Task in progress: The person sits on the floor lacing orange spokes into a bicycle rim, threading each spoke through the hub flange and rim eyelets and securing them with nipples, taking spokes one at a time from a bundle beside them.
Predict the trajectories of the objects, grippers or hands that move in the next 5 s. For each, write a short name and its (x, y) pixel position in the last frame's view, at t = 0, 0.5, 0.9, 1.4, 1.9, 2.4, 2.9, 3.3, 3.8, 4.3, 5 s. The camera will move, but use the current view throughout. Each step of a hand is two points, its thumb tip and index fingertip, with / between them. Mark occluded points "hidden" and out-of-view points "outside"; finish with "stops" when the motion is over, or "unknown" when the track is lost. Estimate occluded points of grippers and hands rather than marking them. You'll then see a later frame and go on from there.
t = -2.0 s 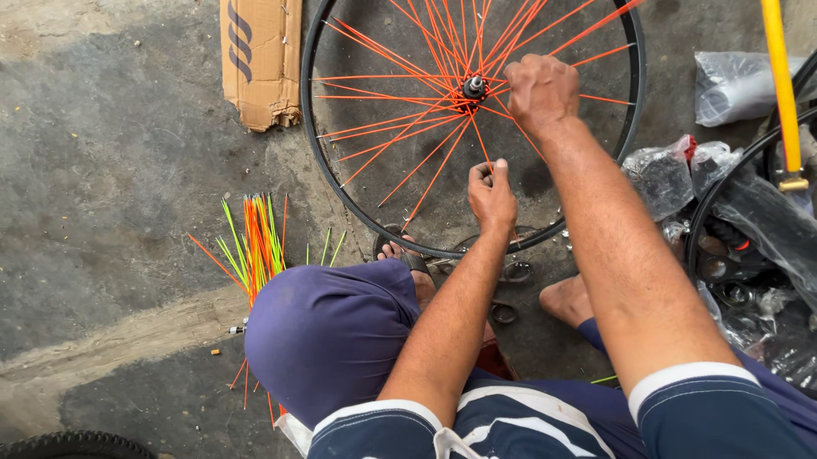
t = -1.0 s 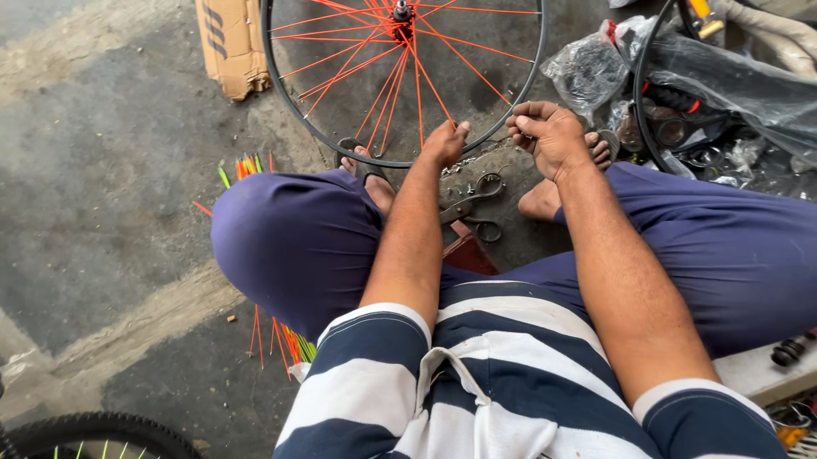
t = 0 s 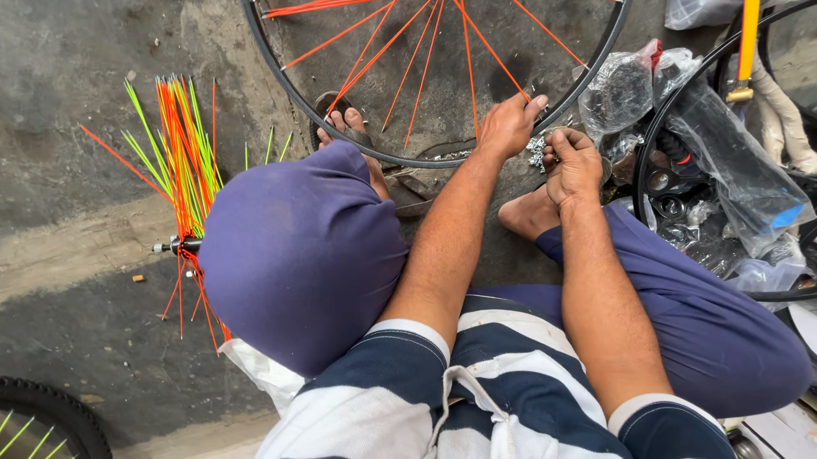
black bicycle rim with hub and orange spokes: (434, 32) (434, 33) (433, 32) (428, 27) outside outside stops
orange spoke: (492, 51) (492, 53) (493, 52) (495, 50) (491, 45) (497, 42) (498, 43) (500, 45) (496, 42) (500, 44) (534, 23)
orange spoke: (470, 70) (470, 70) (470, 70) (470, 70) (470, 70) (470, 70) (470, 70) (470, 70) (470, 70) (470, 70) (474, 25)
left hand: (543, 97)/(529, 110) (542, 98)/(526, 116) (539, 99)/(524, 116) (535, 99)/(521, 116) (531, 113)/(524, 112) (529, 106)/(514, 108) (526, 108)/(512, 110) (530, 107)/(517, 109) (526, 106)/(509, 112) (530, 105)/(518, 108) (509, 99)/(507, 87)
right hand: (555, 131)/(559, 130) (542, 131)/(554, 125) (534, 130)/(546, 123) (531, 127)/(545, 120) (523, 130)/(528, 123) (521, 125)/(529, 116) (542, 118)/(543, 107) (541, 116)/(545, 113) (536, 118)/(544, 114) (533, 123)/(534, 116) (524, 119)/(523, 112)

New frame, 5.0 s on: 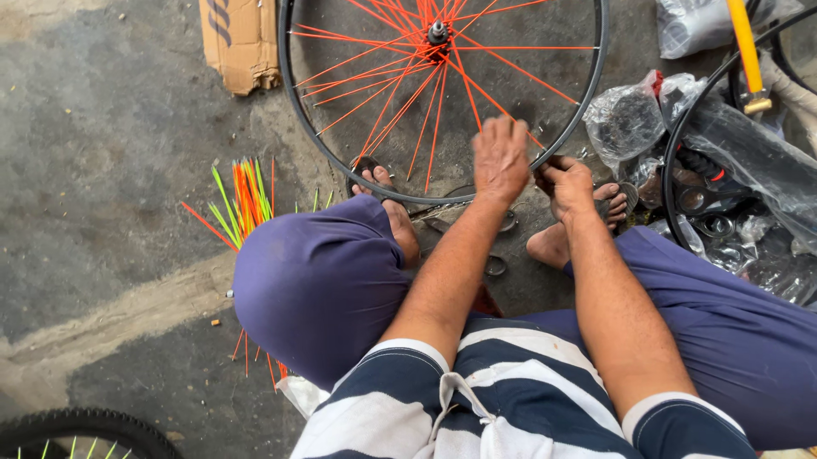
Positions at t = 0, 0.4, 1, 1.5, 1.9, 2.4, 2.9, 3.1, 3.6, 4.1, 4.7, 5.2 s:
black bicycle rim with hub and orange spokes: (440, 48) (443, 43) (447, 87) (449, 94) (449, 96) (448, 84) (446, 59) (446, 53) (445, 47) (445, 45) stops
orange spoke: (467, 89) (479, 100) (499, 97) (502, 101) (503, 102) (502, 96) (491, 86) (490, 86) (490, 85) (489, 83) (489, 83) (493, 90)
left hand: (520, 143)/(517, 133) (512, 159)/(501, 153) (541, 147)/(533, 144) (540, 146)/(533, 146) (540, 146)/(532, 145) (545, 153)/(536, 140) (543, 153)/(526, 137) (543, 153)/(528, 135) (540, 153)/(526, 132) (540, 152)/(522, 133) (541, 151)/(524, 133) (439, 81)/(414, 65)
right hand: (539, 158)/(538, 153) (548, 143)/(547, 137) (547, 164)/(550, 157) (545, 168)/(548, 162) (543, 168)/(547, 161) (544, 164)/(547, 159) (542, 165)/(547, 159) (540, 164)/(545, 157) (562, 146)/(560, 144) (562, 142)/(552, 152) (562, 143)/(552, 154) (539, 143)/(528, 155)

